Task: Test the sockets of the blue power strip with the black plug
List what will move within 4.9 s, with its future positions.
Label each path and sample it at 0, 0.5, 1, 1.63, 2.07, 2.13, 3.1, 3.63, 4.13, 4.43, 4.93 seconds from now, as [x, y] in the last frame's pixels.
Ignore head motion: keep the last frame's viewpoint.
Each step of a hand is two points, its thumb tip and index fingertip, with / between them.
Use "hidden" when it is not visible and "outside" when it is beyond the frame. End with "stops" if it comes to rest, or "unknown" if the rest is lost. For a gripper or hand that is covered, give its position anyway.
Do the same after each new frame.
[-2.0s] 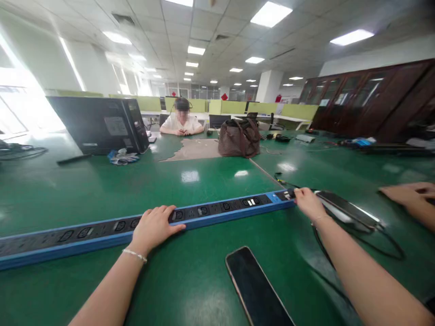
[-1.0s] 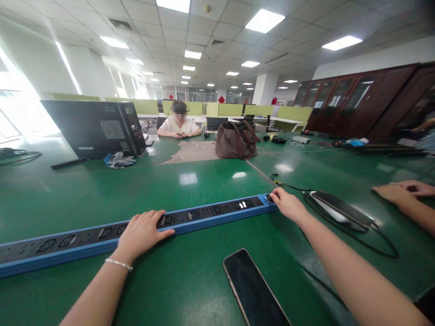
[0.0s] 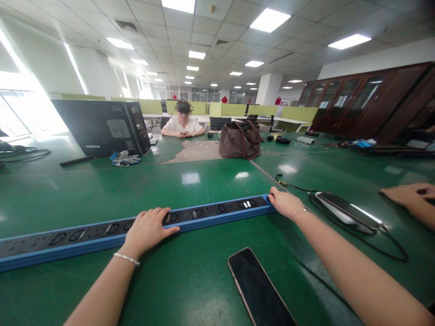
blue power strip: [144, 226] [144, 227] [141, 219] [132, 220] stops
black plug with cord: [271, 197] [270, 197] [263, 195] [258, 196] [256, 195] [256, 195] [255, 197] [256, 197] [253, 195] [254, 197] [266, 182]
left hand: [177, 226]/[170, 210] [206, 226]/[198, 204] [203, 219]/[194, 201] [195, 220]/[184, 203] [196, 219]/[184, 204] [197, 218]/[184, 204] [207, 214]/[199, 200] stops
right hand: [270, 195]/[272, 198] [269, 195]/[271, 198] [262, 192]/[265, 195] [256, 195]/[259, 198] unknown

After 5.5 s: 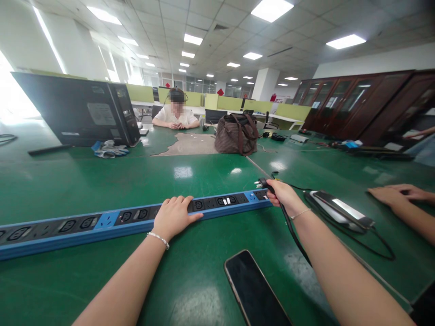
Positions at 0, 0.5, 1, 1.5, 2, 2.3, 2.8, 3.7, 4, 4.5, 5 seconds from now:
blue power strip: [107, 224] [108, 221] [107, 223] [108, 222] [107, 223] [107, 222] [107, 223] [108, 224] [107, 222] [122, 220] [135, 219]
black plug with cord: [263, 183] [250, 194] [244, 194] [244, 195] [243, 195] [243, 195] [244, 196] [248, 179] [233, 193] stops
left hand: [201, 213]/[193, 198] [201, 213]/[192, 198] [201, 214]/[192, 198] [202, 213]/[192, 199] [202, 213]/[193, 199] [202, 214]/[193, 198] [203, 213]/[193, 199] [200, 216]/[193, 198] [199, 216]/[191, 200] [210, 213]/[200, 199] [220, 212]/[208, 198]
right hand: [267, 181]/[266, 188] [248, 191]/[252, 199] [243, 191]/[247, 196] [242, 193]/[246, 198] [242, 195]/[246, 199] [241, 195]/[245, 199] [241, 193]/[246, 200] [244, 176]/[251, 185] [231, 190]/[241, 195] [229, 195]/[234, 199] [230, 192]/[234, 196]

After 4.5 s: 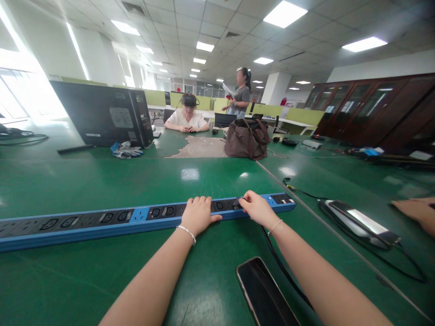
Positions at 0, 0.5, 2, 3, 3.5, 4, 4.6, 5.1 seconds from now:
blue power strip: [139, 218] [151, 218] stops
black smartphone: [266, 294] [266, 294] [221, 276] outside outside stops
left hand: [222, 217]/[211, 202] [231, 216]/[218, 202] [261, 316]/[260, 295] unknown

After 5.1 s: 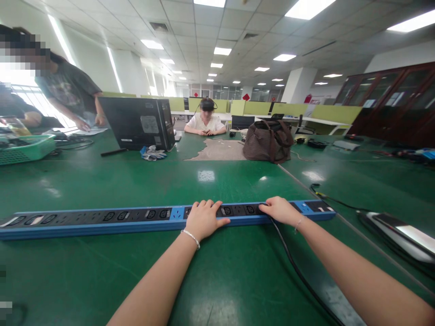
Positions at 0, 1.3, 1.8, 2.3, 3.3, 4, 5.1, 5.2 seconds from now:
blue power strip: [177, 216] [177, 217] [177, 219] [177, 219] [177, 217] [193, 217] stops
black plug with cord: [264, 207] [265, 208] [265, 211] [260, 210] hidden [233, 208] [227, 207] [228, 207]
left hand: [230, 221]/[221, 203] [230, 220]/[221, 204] [256, 221]/[246, 204] [265, 216]/[259, 205] [220, 228]/[213, 205] [200, 227]/[198, 203] stops

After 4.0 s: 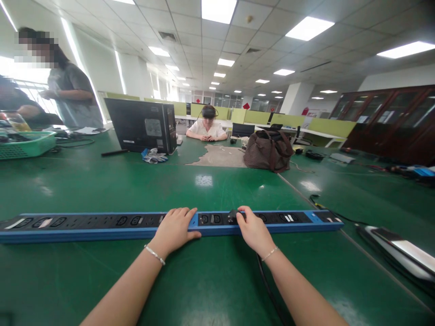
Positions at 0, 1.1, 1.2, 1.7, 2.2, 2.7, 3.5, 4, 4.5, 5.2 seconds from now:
left hand: [201, 234]/[199, 209] [201, 235]/[197, 210] [200, 235]/[197, 210] [200, 235]/[197, 209] [200, 235]/[197, 209] [200, 234]/[196, 210] [200, 235]/[197, 210] [201, 236]/[197, 210] [174, 237]/[176, 212] [177, 231]/[176, 207]
right hand: [240, 213]/[238, 212] [229, 217]/[230, 211] [230, 217]/[231, 211] [229, 218]/[230, 211] [229, 219]/[230, 213] [230, 219]/[235, 215] [230, 213]/[234, 227] [230, 207]/[237, 222] [226, 216]/[233, 232] [225, 215]/[234, 228]

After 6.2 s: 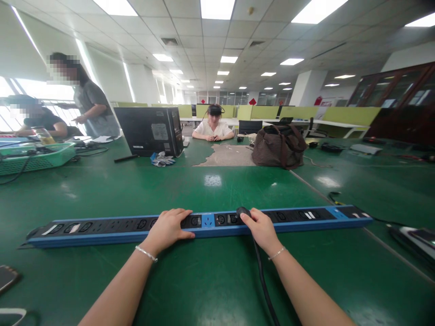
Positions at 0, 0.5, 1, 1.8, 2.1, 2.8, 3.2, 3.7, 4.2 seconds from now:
black plug with cord: [243, 213] [221, 217] [216, 217] [214, 218] [214, 217] [214, 218] [215, 217] [219, 210] [220, 214]
left hand: [193, 235]/[192, 212] [202, 234]/[199, 211] [203, 235]/[199, 212] [203, 235]/[199, 212] [202, 235]/[199, 212] [207, 231]/[206, 211] [207, 232]/[211, 211] [208, 232]/[209, 212] [191, 235]/[191, 209]
right hand: [242, 213]/[253, 227] [220, 216]/[228, 231] [214, 215]/[220, 224] [213, 217]/[218, 222] [212, 218]/[218, 222] [212, 218]/[217, 222] [213, 217]/[217, 223] [216, 210]/[219, 224] [218, 211]/[224, 227]

